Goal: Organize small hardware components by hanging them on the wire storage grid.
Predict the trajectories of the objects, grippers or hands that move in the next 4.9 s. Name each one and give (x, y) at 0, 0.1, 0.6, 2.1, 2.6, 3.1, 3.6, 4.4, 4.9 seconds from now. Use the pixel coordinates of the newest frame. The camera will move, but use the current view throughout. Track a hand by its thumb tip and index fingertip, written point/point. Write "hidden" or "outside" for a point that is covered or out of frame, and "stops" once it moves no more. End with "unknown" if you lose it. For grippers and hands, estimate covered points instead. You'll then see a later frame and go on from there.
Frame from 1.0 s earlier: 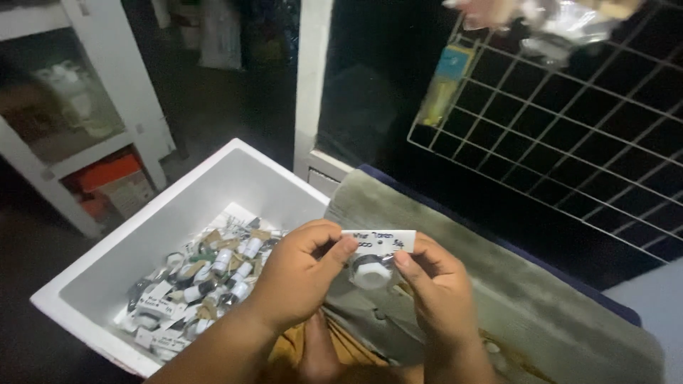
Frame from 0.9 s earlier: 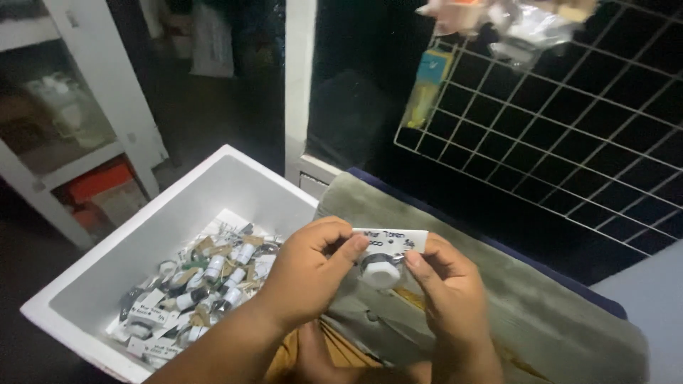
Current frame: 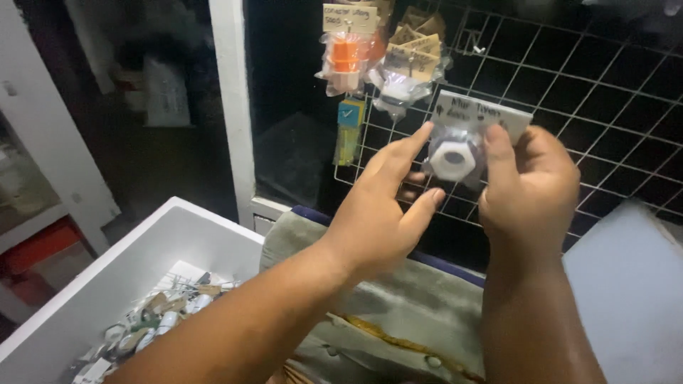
bagged white hex nut with white label: (466, 139) (468, 127) (475, 78) (464, 53) (469, 52) hidden hidden hidden hidden
bagged hex nut with white Mur Toren label: hidden hidden hidden hidden hidden hidden hidden (153, 360) (197, 359)
left hand: (438, 193)/(431, 124) (446, 181)/(440, 112) (469, 140)/(457, 73) (451, 132)/(450, 97) (440, 172)/(445, 120) (328, 256)/(342, 235) (147, 330)/(181, 312) (86, 355)/(112, 342) (105, 355)/(121, 352)
right hand: (494, 129)/(482, 138) (495, 114)/(482, 120) (502, 62)/(486, 70) (482, 61)/(493, 51) (477, 111)/(478, 109) (346, 255)/(345, 251) (189, 324)/(194, 329) (146, 347)/(149, 355) (201, 331)/(206, 331)

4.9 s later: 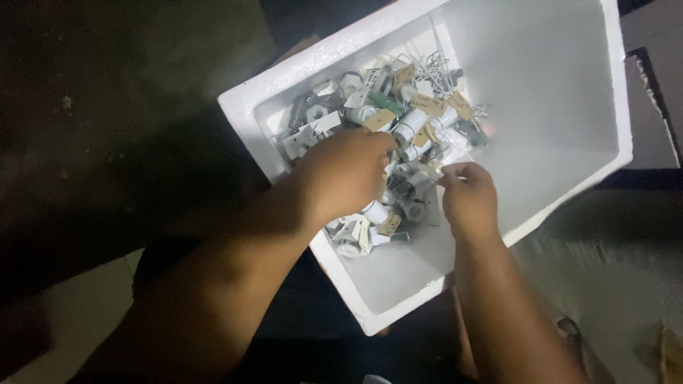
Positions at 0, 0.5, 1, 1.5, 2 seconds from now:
bagged hex nut with white Mur Toren label: (420, 194) (408, 199) (399, 196) (409, 184) (443, 197)
left hand: (382, 156)/(387, 153) (380, 171)/(381, 167) (389, 193)/(396, 170) (402, 173)/(409, 147) (440, 183)/(439, 162)
right hand: (446, 173)/(444, 170) (423, 194)/(425, 195) (409, 193)/(402, 169) (433, 169)/(425, 176) (459, 195)/(450, 204)

